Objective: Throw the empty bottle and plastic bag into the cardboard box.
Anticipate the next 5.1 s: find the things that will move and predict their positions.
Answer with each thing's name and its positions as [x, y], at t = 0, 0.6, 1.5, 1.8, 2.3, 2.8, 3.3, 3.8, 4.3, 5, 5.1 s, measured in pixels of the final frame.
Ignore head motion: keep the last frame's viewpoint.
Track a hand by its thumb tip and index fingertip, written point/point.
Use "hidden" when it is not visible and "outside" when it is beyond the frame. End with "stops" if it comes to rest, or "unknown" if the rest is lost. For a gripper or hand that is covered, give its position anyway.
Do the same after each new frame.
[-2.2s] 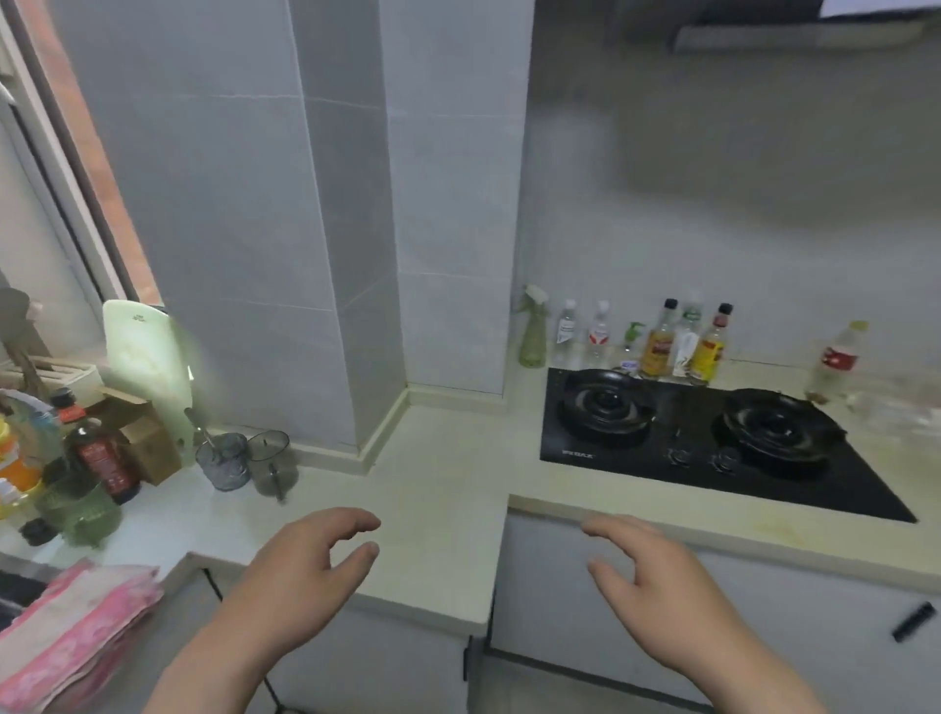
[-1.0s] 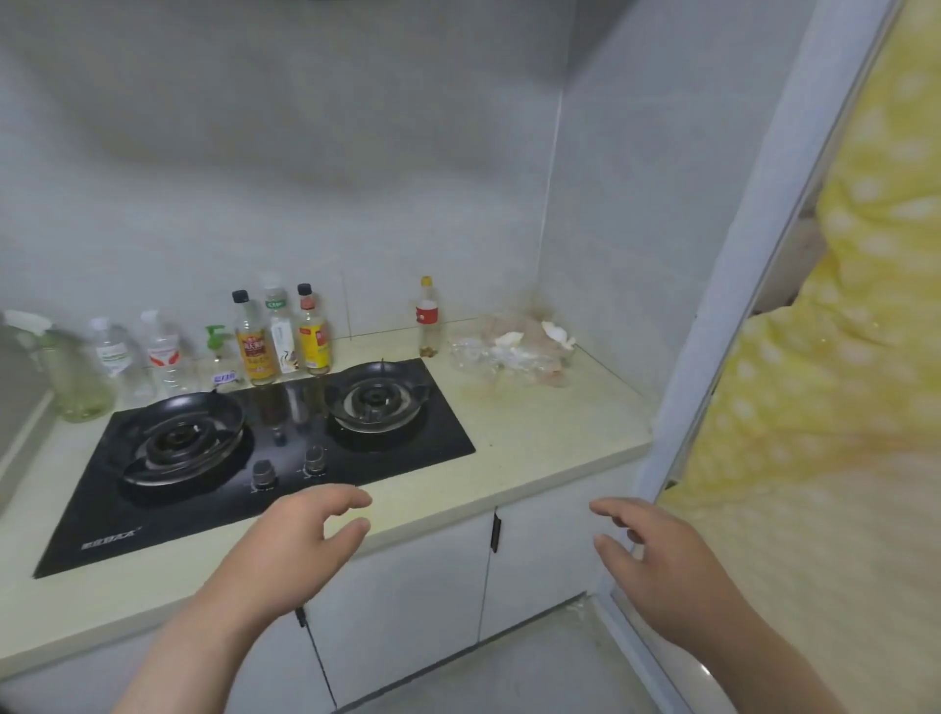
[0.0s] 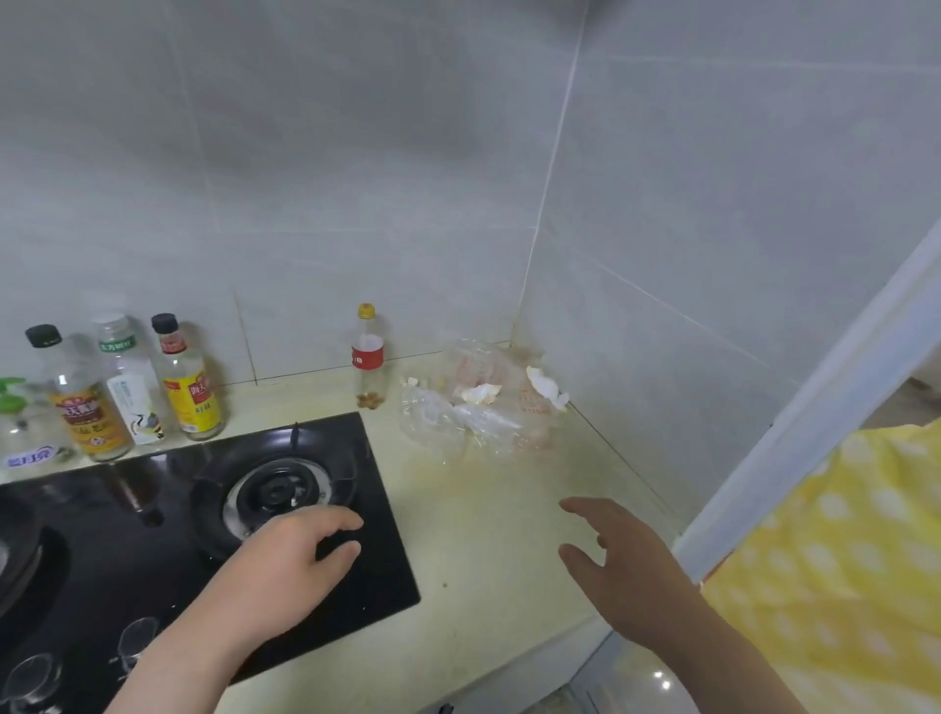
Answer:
empty plastic bottle with yellow cap and red label: [368, 358] [368, 358] [368, 358] [368, 358] [369, 346] [379, 372] [370, 379] [338, 392] [289, 439] outside outside
clear plastic bag with crumpled tissue: [460, 418] [460, 418] [460, 418] [449, 414] [455, 412] [458, 399] [457, 373] [441, 376] [427, 401] [418, 560] [403, 601]
left hand: [357, 548]/[368, 517] [422, 432]/[433, 411] [401, 361]/[353, 353] [402, 354]/[355, 344] [391, 346]/[369, 341] [402, 373]/[393, 369] [398, 381]/[369, 361] [372, 395]/[333, 367] [326, 442]/[284, 409] outside outside
right hand: [561, 540]/[554, 494] [530, 415]/[528, 384] [454, 409]/[472, 373] [453, 412]/[470, 371] [464, 406]/[468, 370] [475, 384]/[472, 381] [465, 348]/[468, 345] [448, 346]/[451, 338] [430, 366]/[440, 364] [417, 511]/[409, 508] [397, 552]/[381, 536]

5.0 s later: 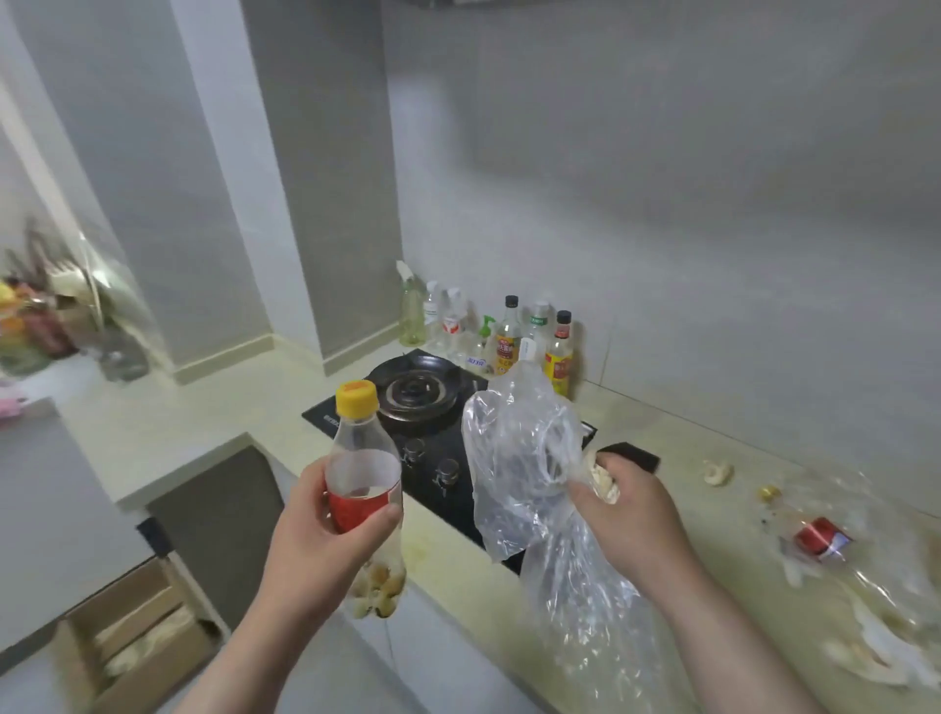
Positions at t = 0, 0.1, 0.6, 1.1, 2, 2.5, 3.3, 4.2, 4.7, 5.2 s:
empty plastic bottle with yellow cap and red label: [366, 501] [308, 518] outside outside outside outside outside outside [58, 625] [114, 639]
clear plastic bag with crumpled tissue: [551, 515] [519, 520] [295, 565] outside outside outside outside outside [114, 607] [139, 624]
left hand: [408, 509]/[371, 466] [354, 524]/[314, 477] [10, 650]/outside outside outside outside outside outside [62, 609]/[53, 618] [116, 629]/[112, 639]
right hand: [569, 480]/[567, 475] [531, 478]/[536, 470] [308, 519]/[308, 524] outside outside outside outside [7, 500]/[1, 499] [119, 584]/[119, 588] [134, 609]/[138, 610]

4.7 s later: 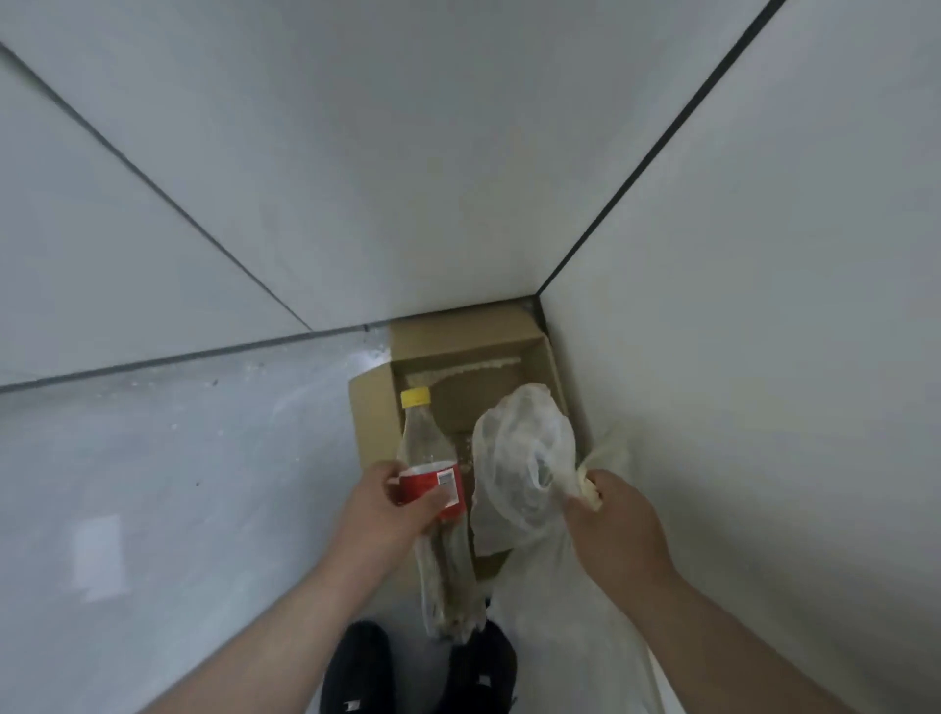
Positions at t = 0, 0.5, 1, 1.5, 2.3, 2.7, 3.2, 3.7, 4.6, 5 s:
empty plastic bottle with yellow cap and red label: [435, 504] [454, 448] [451, 440] [431, 458] [431, 458] [431, 458] [431, 458] hidden hidden hidden
clear plastic bag with crumpled tissue: [541, 530] [496, 455] [492, 459] [492, 460] [492, 460] [492, 460] [492, 460] hidden hidden hidden
left hand: [453, 482]/[423, 468] [462, 439]/[449, 443] [469, 442]/[438, 437] [467, 446]/[470, 417] unknown
right hand: [568, 489]/[571, 508] [499, 429]/[502, 430] [496, 448]/[521, 412] [519, 448]/[517, 419] unknown

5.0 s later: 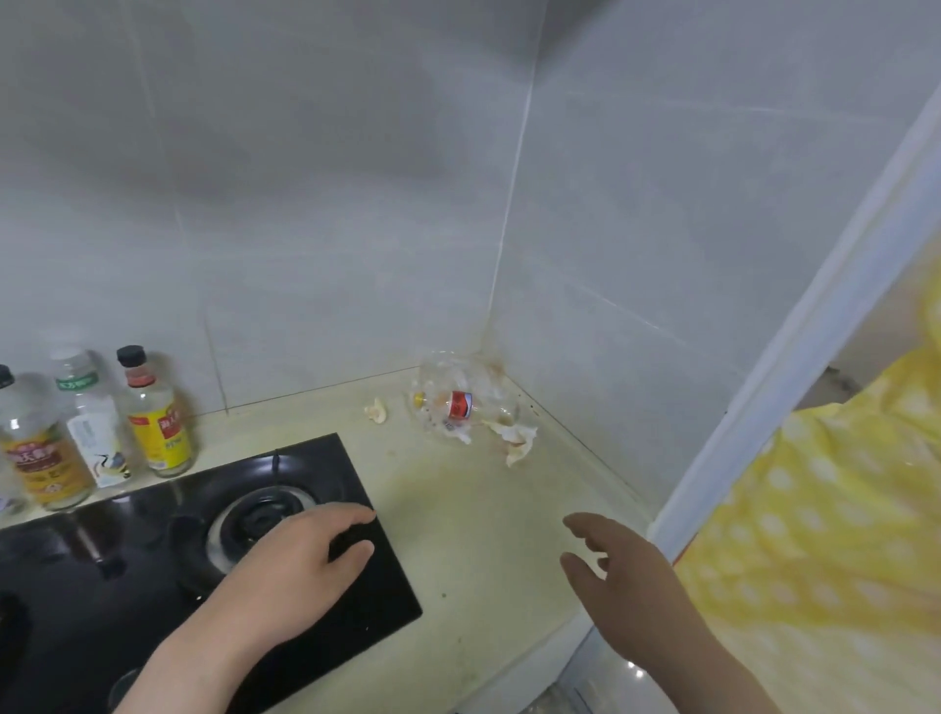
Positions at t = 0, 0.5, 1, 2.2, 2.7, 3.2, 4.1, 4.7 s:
yellow-capped bottle bunched with a printed plastic bag: [462, 402] [462, 402] [462, 402] [450, 401] [444, 401] [456, 370] [508, 386] [535, 443]
small crumpled yellowish tissue scrap: [376, 411] [376, 411] [376, 411] [381, 408] [377, 412] [385, 400] [412, 428] [395, 551]
left hand: [372, 542]/[381, 502] [464, 455]/[472, 437] [501, 439]/[502, 424] [394, 404]/[385, 391] [379, 416]/[383, 410] [388, 401]/[394, 390] [431, 434]/[436, 410] [436, 558]/[431, 526]
right hand: [563, 555]/[556, 517] [581, 454]/[575, 426] [571, 433]/[560, 410] [452, 416]/[442, 378] [443, 410]/[438, 391] [452, 378]/[459, 370] [501, 391]/[504, 384] [523, 450]/[522, 433]

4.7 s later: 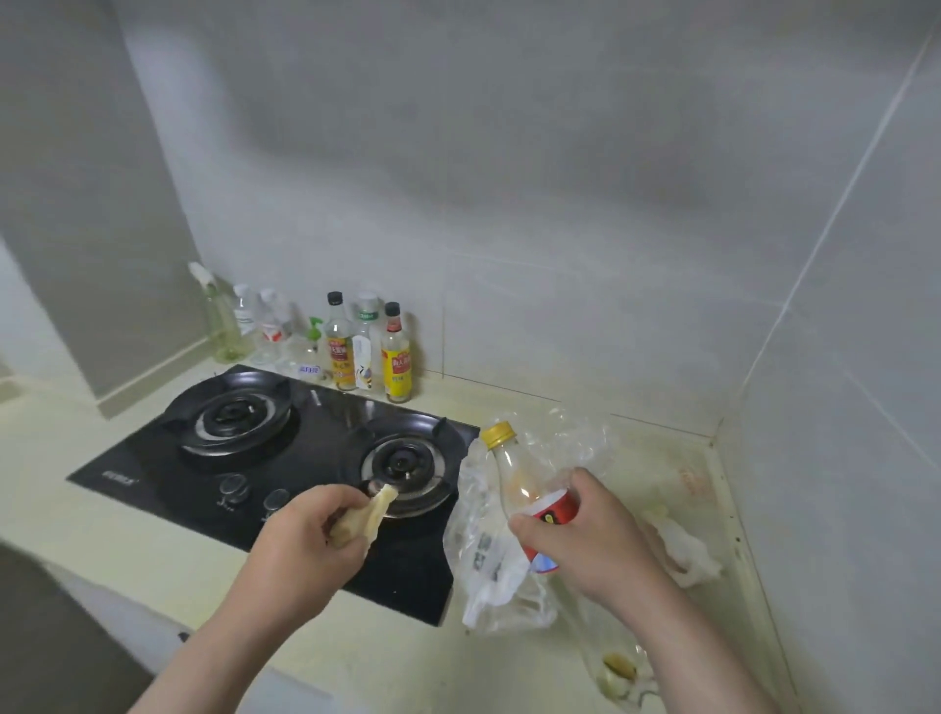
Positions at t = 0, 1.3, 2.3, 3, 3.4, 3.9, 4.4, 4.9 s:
yellow-capped bottle bunched with a printed plastic bag: [541, 523] outside outside outside outside outside outside outside
small crumpled yellowish tissue scrap: [365, 517] hidden outside outside outside outside outside hidden
right hand: [515, 516]/[542, 503] outside outside outside outside outside outside outside

